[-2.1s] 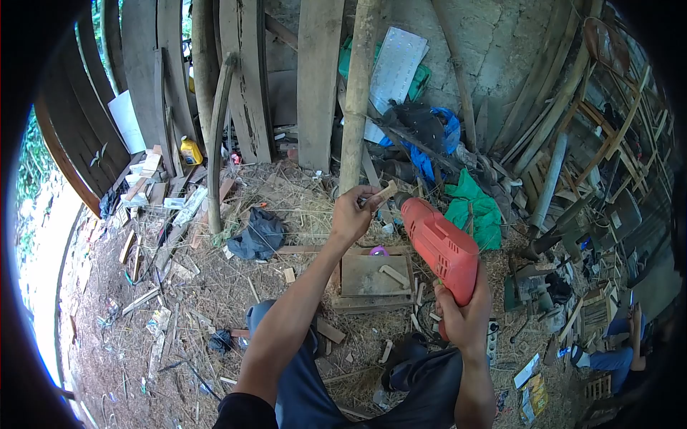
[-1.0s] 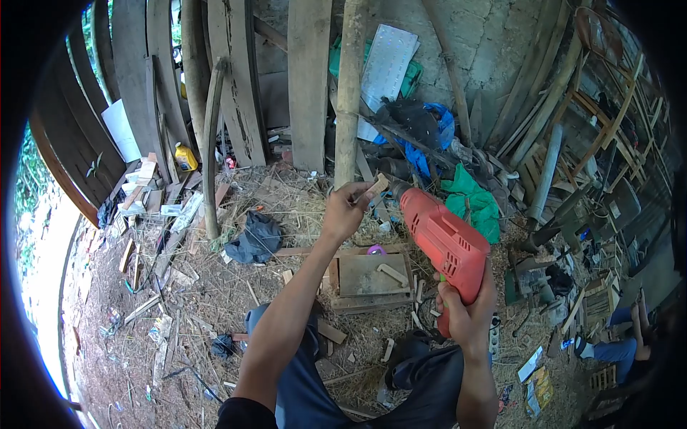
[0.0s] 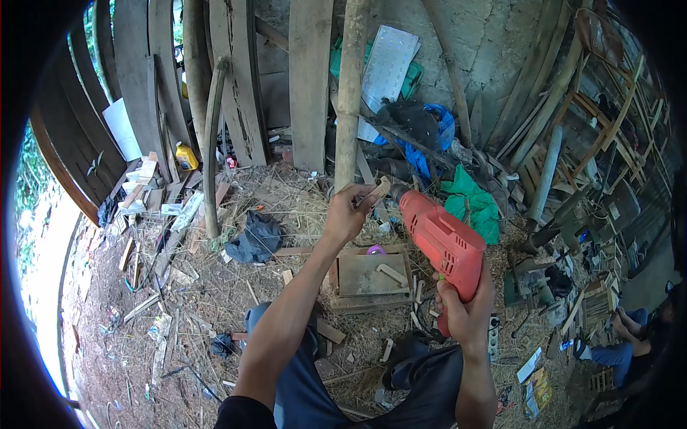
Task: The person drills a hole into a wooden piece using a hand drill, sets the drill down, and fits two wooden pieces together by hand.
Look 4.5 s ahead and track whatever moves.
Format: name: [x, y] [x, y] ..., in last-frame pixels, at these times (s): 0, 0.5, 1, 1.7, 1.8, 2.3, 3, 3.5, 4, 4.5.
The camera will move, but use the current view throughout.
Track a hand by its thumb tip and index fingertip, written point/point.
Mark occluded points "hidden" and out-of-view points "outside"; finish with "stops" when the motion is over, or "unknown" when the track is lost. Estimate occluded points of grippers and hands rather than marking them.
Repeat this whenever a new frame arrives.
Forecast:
red electric drill: [442, 239] [446, 237] [445, 236] [444, 240] [443, 240] [437, 239] [435, 240] [462, 241] [472, 279] [474, 293]
C-shaped wooden piece: [376, 192] [377, 189] [377, 190] [377, 194] [376, 194] [377, 196] [376, 195] [360, 217] [370, 270] [365, 270]
left hand: [372, 200]/[373, 190] [377, 194]/[377, 188] [377, 195]/[375, 188] [371, 201]/[371, 191] [372, 200]/[372, 191] [377, 199]/[375, 192] [375, 199]/[375, 192] [359, 220]/[358, 214] [366, 269]/[371, 262] [444, 265]/[439, 269]
right hand: [445, 284]/[459, 253] [447, 283]/[457, 255] [447, 282]/[458, 254] [444, 282]/[456, 253] [444, 281]/[458, 253] [438, 281]/[451, 252] [438, 281]/[453, 252] [464, 270]/[472, 250] [471, 288]/[475, 281] [479, 305]/[480, 290]

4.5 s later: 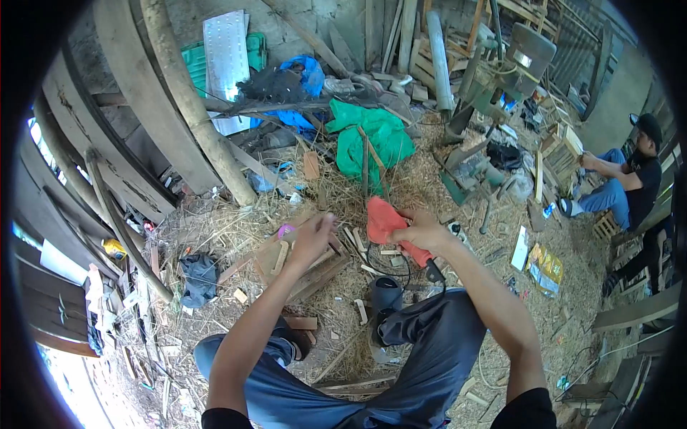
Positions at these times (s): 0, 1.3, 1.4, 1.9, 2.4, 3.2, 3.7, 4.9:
C-shaped wooden piece: [281, 255] [281, 255] [281, 255] [281, 255] [281, 249] [234, 216] [238, 216] [268, 235]
straight pale wooden stick: hidden hidden hidden [352, 231] [283, 203] [278, 221] [267, 231] [293, 212]
left hand: [331, 216]/[334, 221] [365, 274]/[365, 268] [368, 274]/[367, 269] [342, 235]/[338, 228] [280, 254]/[275, 239] [222, 226]/[236, 206] [226, 226]/[240, 208] [258, 240]/[259, 227]
right hand: [390, 239]/[390, 219] [389, 264]/[387, 251] [387, 271]/[385, 259] [366, 238]/[362, 230] [297, 222]/[293, 202] [287, 233]/[282, 226] [281, 241]/[281, 228] [283, 229]/[284, 208]

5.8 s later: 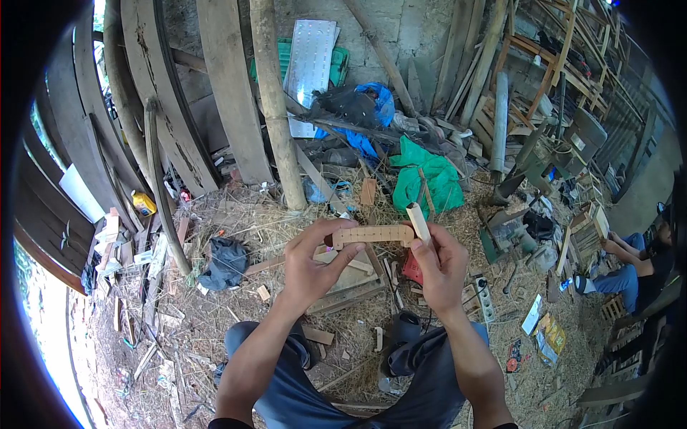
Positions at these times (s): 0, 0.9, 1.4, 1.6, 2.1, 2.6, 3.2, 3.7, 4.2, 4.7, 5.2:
C-shaped wooden piece: [374, 234] [374, 237] [374, 238] [375, 238] [376, 239] [377, 239] [370, 232] [348, 216] [357, 222] [354, 223] [349, 233]
straight pale wooden stick: [421, 227] [418, 231] [413, 231] [414, 230] [413, 228] [413, 227] [417, 226] [374, 247] [370, 248] [368, 248] [367, 257]
left hand: [360, 246]/[352, 223] [363, 250]/[354, 229] [365, 252]/[358, 230] [366, 253]/[358, 231] [365, 253]/[361, 232] [366, 256]/[363, 234] [364, 240]/[355, 221] [338, 228]/[333, 211] [350, 239]/[344, 222] [351, 244]/[346, 223] [342, 239]/[344, 229]
right hand: [412, 240]/[410, 228] [395, 239]/[408, 230] [384, 243]/[409, 226] [378, 245]/[408, 225] [372, 247]/[411, 224] [363, 252]/[410, 220] [398, 237]/[404, 228] [383, 261]/[380, 239] [376, 263]/[370, 244] [376, 262]/[371, 242] [377, 263]/[371, 250]

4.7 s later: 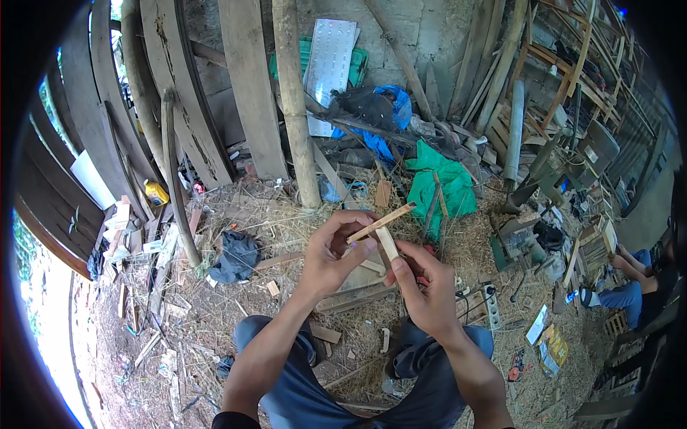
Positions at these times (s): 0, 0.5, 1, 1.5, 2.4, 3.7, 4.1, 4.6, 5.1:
C-shaped wooden piece: [380, 222] [373, 232] [372, 232] [377, 230] [375, 227] [346, 203] [347, 203] [343, 204] [351, 197]
straight pale wooden stick: [390, 248] [387, 256] [390, 255] [391, 253] [401, 261] [382, 224] [385, 222] stops
left hand: [373, 243]/[370, 222] [364, 238]/[366, 228] [366, 247]/[367, 237] [362, 238]/[371, 234] [370, 244]/[361, 237] [342, 215]/[338, 214] [343, 214]/[341, 214] [330, 210]/[338, 208] [347, 218]/[342, 201]
right hand: [397, 262]/[392, 242] [397, 263]/[391, 250] [396, 264]/[391, 251] [400, 264]/[396, 250] [423, 240]/[402, 241] [414, 237]/[410, 225] stops

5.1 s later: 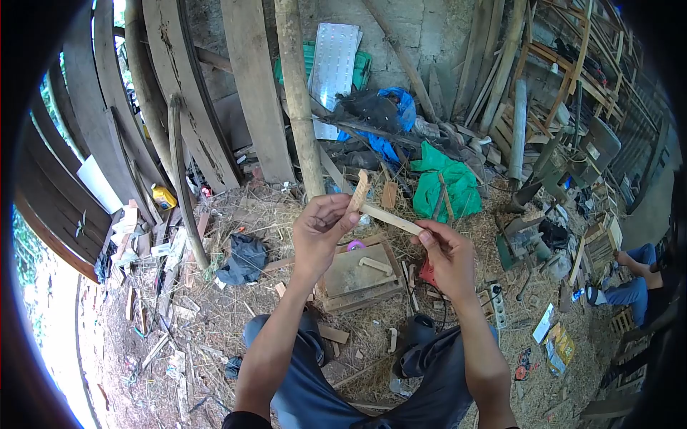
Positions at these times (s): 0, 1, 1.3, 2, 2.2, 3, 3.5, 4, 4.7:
left hand: [354, 217]/[349, 201] [342, 208]/[354, 198] [349, 213]/[355, 201] [354, 218]/[355, 204] [352, 216]/[356, 203] [353, 216]/[355, 205] [343, 212]/[356, 201] stops

